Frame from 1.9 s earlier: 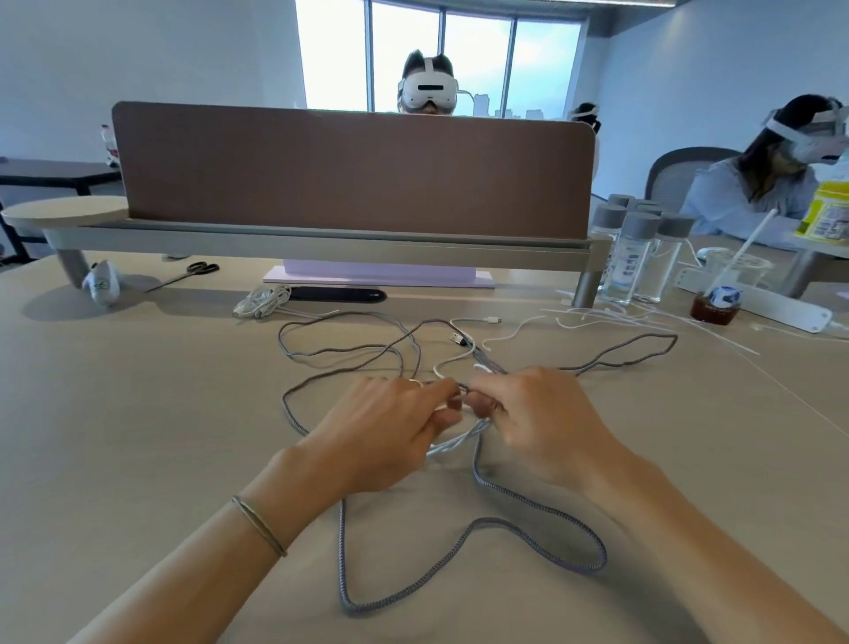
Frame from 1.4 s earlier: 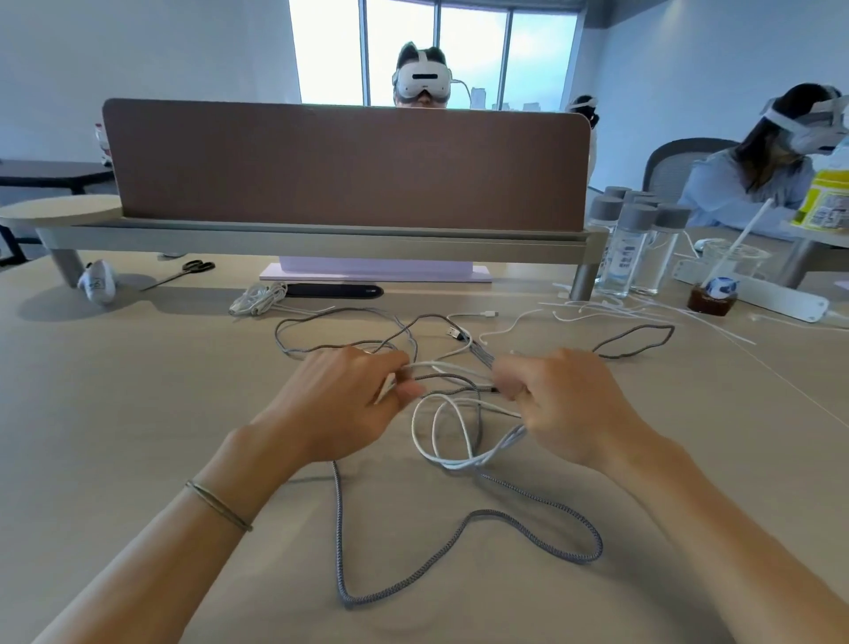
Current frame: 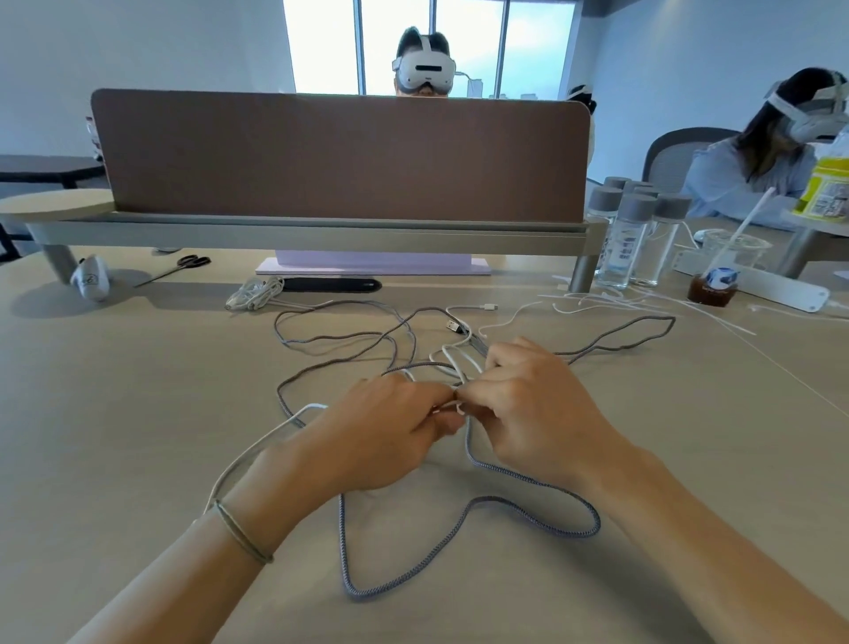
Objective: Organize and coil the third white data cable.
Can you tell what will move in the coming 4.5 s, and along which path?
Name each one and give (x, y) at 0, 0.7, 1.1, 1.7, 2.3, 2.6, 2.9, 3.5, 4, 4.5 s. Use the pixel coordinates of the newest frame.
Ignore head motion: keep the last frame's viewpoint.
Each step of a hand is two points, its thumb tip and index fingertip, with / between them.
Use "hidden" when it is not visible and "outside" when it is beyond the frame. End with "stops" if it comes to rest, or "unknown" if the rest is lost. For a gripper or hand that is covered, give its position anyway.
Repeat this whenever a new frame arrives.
white data cable: (455, 385) (456, 365) (440, 382) (480, 364) (449, 384) (451, 385) (455, 401) (501, 383) (440, 384) (457, 388)
left hand: (458, 406)/(442, 424) (417, 411)/(424, 426) (478, 418)/(446, 456) (357, 388)/(362, 407) (400, 391)/(408, 415) (412, 407)/(410, 389) (451, 399)/(435, 404) (373, 383)/(363, 389) (393, 388)/(410, 393) (459, 395)/(451, 393)
right hand: (478, 413)/(468, 426) (506, 351)/(485, 360) (472, 409)/(454, 408) (602, 349)/(577, 351) (487, 406)/(459, 398) (516, 383)/(485, 388) (495, 396)/(483, 403) (580, 359)/(557, 347) (471, 406)/(463, 396) (489, 394)/(471, 401)

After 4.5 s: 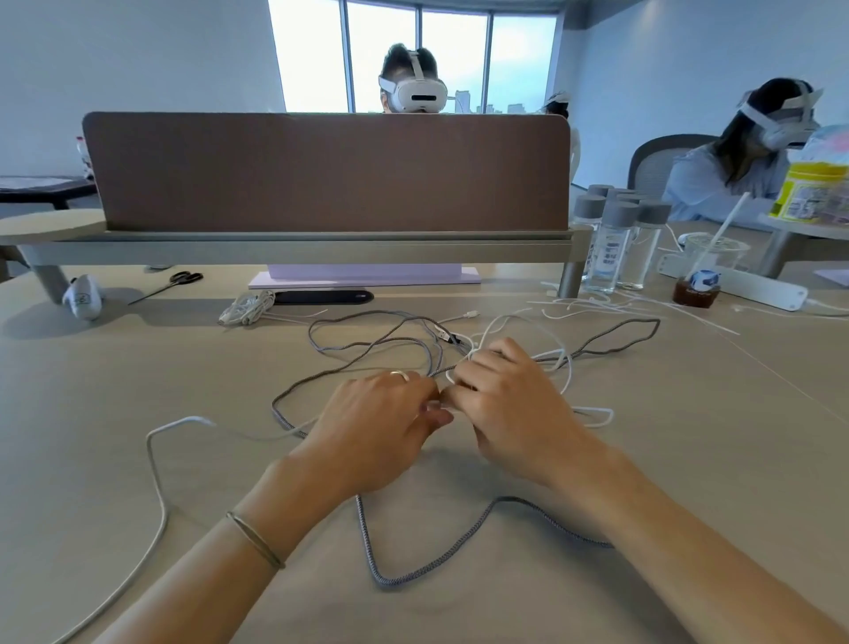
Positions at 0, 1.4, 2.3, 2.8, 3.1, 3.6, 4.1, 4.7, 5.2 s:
white data cable: (448, 396) (509, 397) (495, 408) (483, 397) (475, 400) (438, 368) (447, 387) (442, 336) (444, 351)
left hand: (450, 402)/(442, 400) (348, 372)/(361, 388) (405, 374)/(404, 387) (420, 373)/(425, 392) (419, 376)/(408, 386) (297, 283)/(272, 300) (329, 280)/(330, 300) (294, 267)/(288, 289) (440, 264)/(451, 289)
right hand: (480, 400)/(462, 408) (535, 361)/(551, 371) (500, 377)/(563, 395) (524, 387)/(488, 348) (499, 378)/(515, 404) (532, 364)/(562, 387) (440, 328)/(428, 274) (464, 307)/(474, 337) (450, 260)/(463, 294)

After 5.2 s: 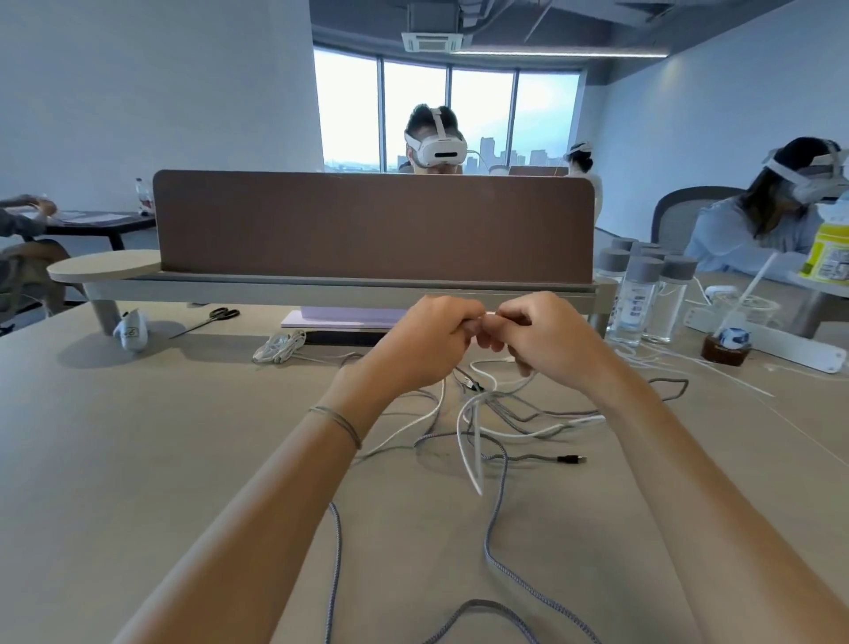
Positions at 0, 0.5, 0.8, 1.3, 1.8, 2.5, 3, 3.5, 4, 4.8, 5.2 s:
white data cable: (471, 405) (481, 373) (447, 409) (455, 387) (418, 408) (414, 388) (410, 397) (383, 416) (383, 412) (386, 423) (390, 450)
left hand: (470, 320)/(479, 345) (434, 281)/(418, 329) (376, 329)/(391, 332) (465, 336)/(448, 368) (397, 333)/(425, 323) (400, 383)/(422, 346) (436, 338)/(438, 358) (422, 326)/(453, 312) (408, 338)/(408, 342) (398, 350)/(405, 367) (497, 377)/(487, 381)
right hand: (480, 317)/(491, 350) (506, 394)/(512, 397) (513, 382)/(521, 405) (534, 382)/(530, 384) (488, 363)/(506, 384) (495, 351)/(508, 382) (503, 365)/(526, 372) (483, 352)/(482, 371) (522, 329)/(526, 359) (520, 381)/(505, 384) (503, 386)/(493, 385)

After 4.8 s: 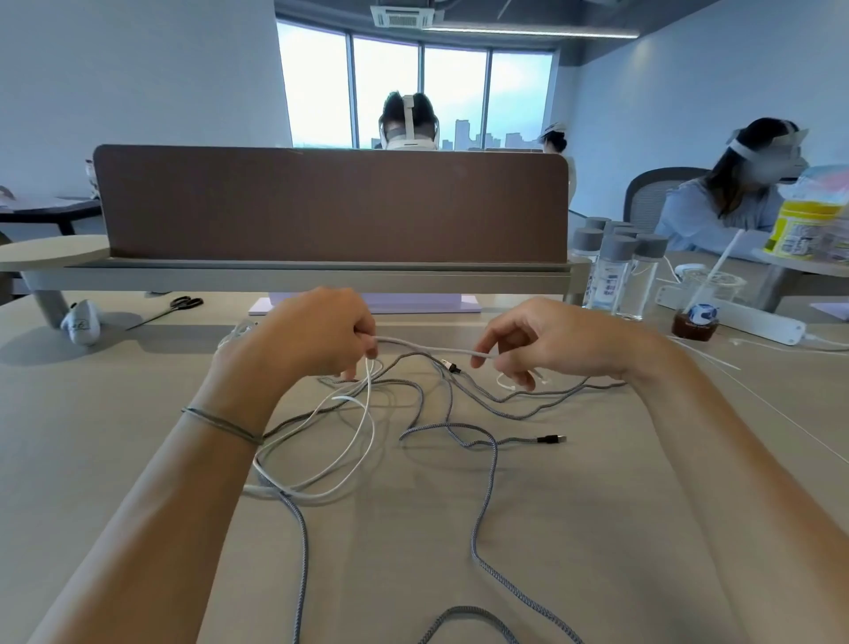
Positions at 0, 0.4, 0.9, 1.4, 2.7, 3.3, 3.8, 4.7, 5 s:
white data cable: (356, 412) (361, 439) (360, 436) (352, 436) (434, 443) (435, 413) (424, 422) (418, 446) (453, 456)
left hand: (367, 335)/(375, 353) (470, 360)/(461, 364) (447, 330)/(451, 361) (451, 359)/(462, 399) (441, 357)/(469, 441) (463, 390)/(448, 419) (414, 350)/(450, 408) (373, 335)/(389, 384) (456, 383)/(473, 445)
right hand: (494, 363)/(479, 367) (477, 369)/(466, 369) (474, 328)/(478, 344) (447, 414)/(440, 425) (471, 397)/(466, 429) (467, 394)/(442, 413) (444, 423)/(440, 454) (499, 439)/(478, 440) (490, 384)/(473, 410)

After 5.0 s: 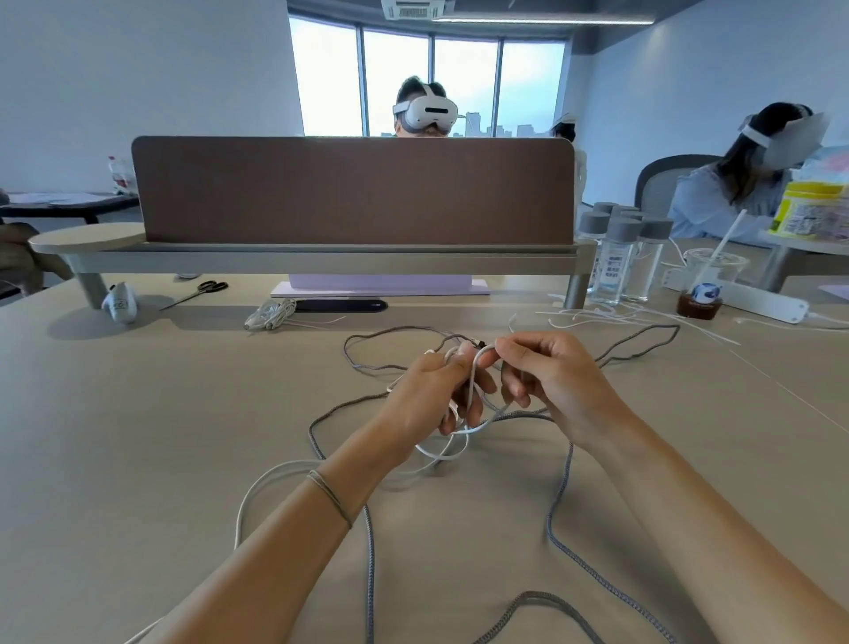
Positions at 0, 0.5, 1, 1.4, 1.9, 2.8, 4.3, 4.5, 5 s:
white data cable: (464, 405) (451, 403) (440, 403) (419, 397) (462, 397) (449, 385) (382, 375) (375, 390) (451, 366)
left hand: (466, 342)/(482, 396) (450, 322)/(431, 366) (426, 315)/(441, 349) (351, 289)/(371, 317) (441, 328)/(460, 358) (459, 360)/(448, 394) (347, 301)/(373, 331) (335, 293)/(356, 330) (437, 325)/(460, 374)
right hand: (497, 342)/(482, 365) (483, 356)/(471, 387) (445, 382)/(453, 429) (452, 437)/(442, 423) (481, 336)/(438, 358) (572, 324)/(555, 319) (417, 416)/(434, 442) (397, 460)/(412, 470) (472, 351)/(459, 376)

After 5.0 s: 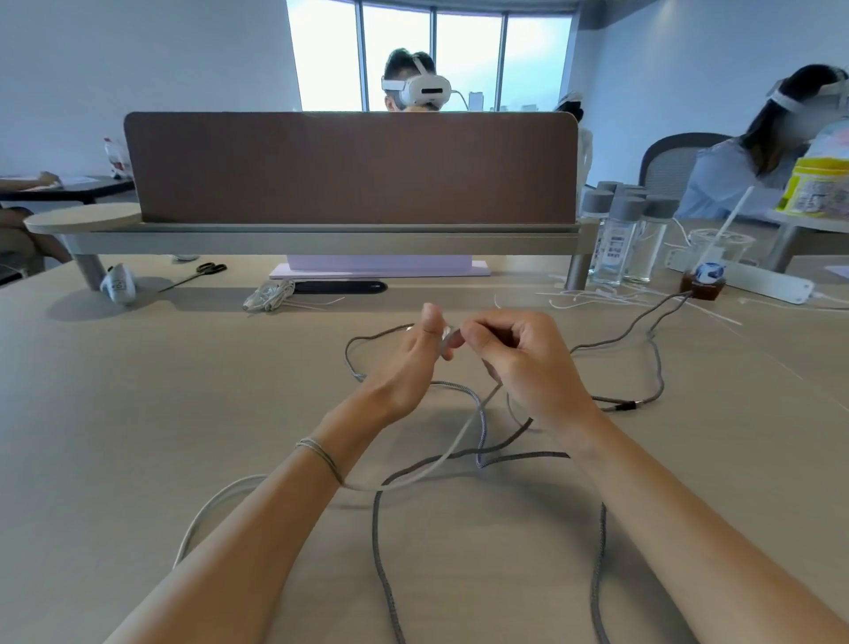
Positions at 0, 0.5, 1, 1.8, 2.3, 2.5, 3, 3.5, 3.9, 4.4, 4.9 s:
white data cable: (448, 343) (430, 354) (393, 328) (398, 387) (459, 354) (436, 350) (447, 308) (378, 274) (349, 262) (402, 300) (411, 297)
left hand: (434, 300)/(457, 351) (450, 329)/(472, 346) (375, 285)/(394, 307) (394, 280)/(399, 324) (493, 364)/(464, 388) (455, 319)/(477, 338) (433, 253)/(456, 280) (372, 226)/(375, 247) (351, 231)/(340, 242) (403, 238)/(404, 313) (442, 290)/(453, 292)
right hand: (470, 327)/(456, 352) (488, 315)/(495, 346) (454, 362)/(452, 374) (412, 385)/(406, 410) (494, 299)/(478, 327) (474, 309)/(489, 343) (463, 303)/(465, 326) (441, 291)/(432, 310) (409, 313)/(401, 332) (408, 303)/(419, 322) (449, 271)/(460, 285)

